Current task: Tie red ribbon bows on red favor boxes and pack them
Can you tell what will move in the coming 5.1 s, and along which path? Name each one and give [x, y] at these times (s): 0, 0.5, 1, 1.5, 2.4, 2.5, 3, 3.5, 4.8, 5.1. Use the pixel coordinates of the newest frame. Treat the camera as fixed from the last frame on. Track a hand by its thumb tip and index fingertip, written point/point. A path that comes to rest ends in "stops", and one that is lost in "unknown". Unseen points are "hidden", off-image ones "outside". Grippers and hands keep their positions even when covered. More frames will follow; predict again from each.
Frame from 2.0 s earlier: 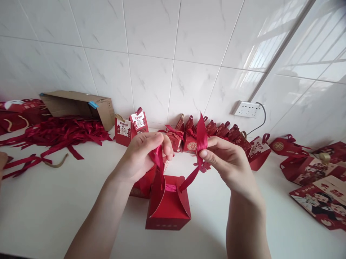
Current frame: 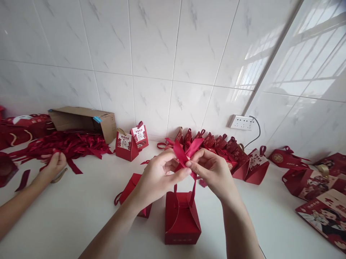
red square favor box: [182, 218] [180, 218] [172, 219] [180, 222] [169, 228] [170, 229] [170, 227] outside outside outside
red satin ribbon: [184, 160] [184, 161] [181, 167] [188, 177] [181, 179] [180, 187] [173, 213] [181, 256] outside outside
left hand: [191, 169]/[187, 167] [184, 156]/[186, 158] [186, 161]/[185, 165] [190, 171]/[191, 176] [164, 173]/[165, 174] [154, 176]/[155, 178] [117, 200]/[116, 205] [104, 229]/[104, 229] [156, 247]/outside [150, 254]/outside
right hand: [184, 163]/[192, 166] [193, 158]/[194, 158] [195, 177]/[195, 186] [196, 176]/[187, 167] [206, 170]/[214, 156] [216, 178]/[223, 167] [247, 226]/[253, 220] outside outside outside

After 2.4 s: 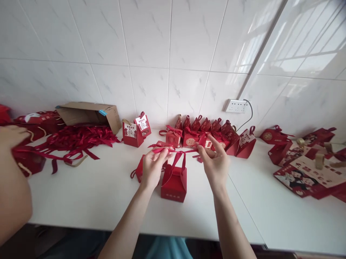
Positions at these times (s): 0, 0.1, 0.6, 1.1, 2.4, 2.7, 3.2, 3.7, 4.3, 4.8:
red square favor box: [174, 183] [174, 185] [175, 187] [182, 210] [180, 212] [178, 214] [176, 214] [177, 214] [176, 218] [176, 218]
red satin ribbon: [181, 153] [180, 159] [176, 179] [183, 202] [181, 206] [179, 208] [178, 207] [179, 207] [173, 211] [173, 208]
left hand: [167, 150]/[169, 151] [160, 153]/[161, 155] [133, 174]/[133, 177] [128, 191]/[127, 192] [166, 198]/[159, 208] [162, 202]/[155, 215] [164, 204]/[154, 213] [163, 205]/[154, 211] [166, 204]/[160, 211] [165, 212]/[166, 214]
right hand: [198, 145]/[206, 136] [206, 151]/[213, 144] [229, 182]/[235, 180] [247, 208]/[251, 201] [196, 207]/[202, 217] [198, 212]/[204, 221] [197, 208]/[200, 218] [198, 215]/[202, 220] [180, 210]/[174, 210] [179, 203]/[175, 203]

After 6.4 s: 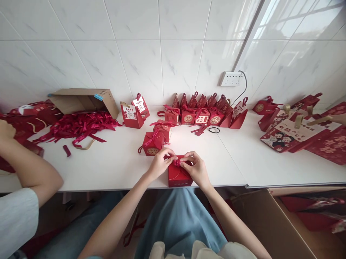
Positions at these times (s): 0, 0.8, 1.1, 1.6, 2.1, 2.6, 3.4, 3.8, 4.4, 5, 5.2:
red satin ribbon: [177, 162] [178, 162] [178, 161] [179, 162] [179, 165] [177, 165] [178, 167] [179, 167] [181, 169] stops
left hand: [177, 155]/[174, 158] [178, 158]/[175, 162] [177, 166]/[177, 167] [178, 163]/[179, 169] [177, 159]/[177, 170] [170, 162]/[170, 168] [170, 165]/[166, 175] [169, 167]/[166, 176] [172, 171]/[182, 168] [178, 169]/[180, 166] [177, 168]/[180, 167]
right hand: [179, 161]/[185, 158] [179, 161]/[185, 162] [179, 160]/[184, 160] [180, 161]/[184, 162] [182, 168]/[181, 166] [188, 168]/[184, 168] [190, 163]/[197, 177] [192, 165]/[199, 174] [168, 156]/[168, 159] [194, 159]/[196, 173] [192, 162]/[193, 167]

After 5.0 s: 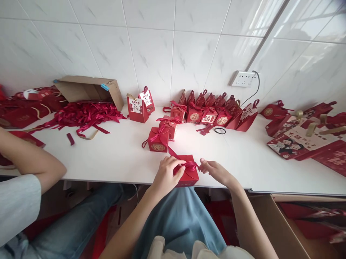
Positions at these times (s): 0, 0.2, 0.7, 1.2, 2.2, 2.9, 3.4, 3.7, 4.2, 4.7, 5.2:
red satin ribbon: [188, 165] [188, 166] [185, 162] [179, 164] [183, 164] [183, 165] [185, 165] [186, 166] [184, 161] [186, 163] [184, 159]
left hand: [183, 167]/[186, 164] [182, 166]/[185, 165] [180, 165]/[182, 163] [176, 169]/[175, 171] [173, 165]/[166, 174] [170, 164]/[165, 169] [181, 166]/[183, 166] [181, 166]/[184, 167] [181, 166]/[183, 167] [181, 165]/[184, 165] [181, 166]/[187, 162]
right hand: [200, 158]/[201, 173] [198, 161]/[197, 166] [187, 147]/[190, 149] [183, 170]/[180, 168] [193, 164]/[199, 174] [210, 159]/[209, 171] [174, 157]/[170, 157] [174, 156]/[172, 158] [176, 145]/[177, 148] [195, 154]/[197, 159] [186, 141]/[186, 145]

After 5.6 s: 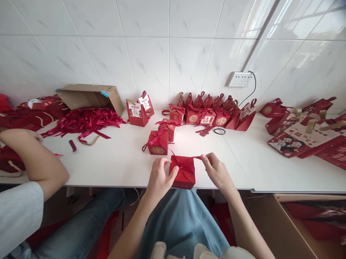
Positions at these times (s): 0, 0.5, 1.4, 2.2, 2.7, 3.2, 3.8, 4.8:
red square favor box: [183, 173] [182, 173] [182, 173] [187, 174] [182, 172] [177, 169] stops
left hand: [176, 166]/[171, 164] [174, 165]/[171, 173] [170, 165]/[168, 173] [182, 167]/[187, 165] [180, 179]/[163, 166] [157, 168]/[156, 163] [166, 160]/[163, 170] [168, 159]/[163, 168]
right hand: [202, 154]/[204, 162] [203, 165]/[212, 171] [197, 165]/[202, 174] [184, 151]/[188, 151] [203, 156]/[191, 161] [203, 161]/[200, 172] [188, 156]/[192, 165] [175, 181]/[169, 181]

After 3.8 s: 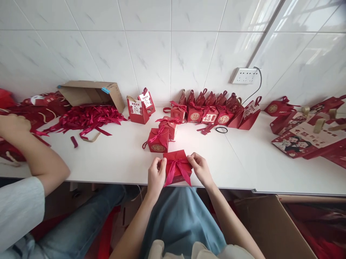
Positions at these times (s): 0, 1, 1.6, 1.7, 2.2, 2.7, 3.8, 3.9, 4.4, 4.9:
red square favor box: [177, 167] [178, 165] [178, 167] [179, 168] [179, 168] [184, 166] [232, 190] [237, 194] [256, 208] [265, 214]
red satin ribbon: [176, 163] [177, 164] [180, 166] [180, 166] [179, 164] [184, 166] [237, 201] [243, 206] [263, 223] [275, 228]
left hand: [165, 158]/[162, 168] [168, 157]/[163, 167] [179, 162]/[172, 153] [179, 163]/[172, 153] [169, 163]/[160, 155] [172, 162]/[172, 161] [246, 235]/[247, 230] [254, 247]/[253, 238] outside outside
right hand: [188, 154]/[192, 164] [174, 180]/[168, 180] [177, 196]/[176, 198] [187, 206]/[188, 208] [190, 177]/[195, 157] [187, 180]/[198, 147] [226, 210]/[280, 173] [230, 215]/[291, 178] [244, 231]/[329, 196] [252, 236]/[345, 203]

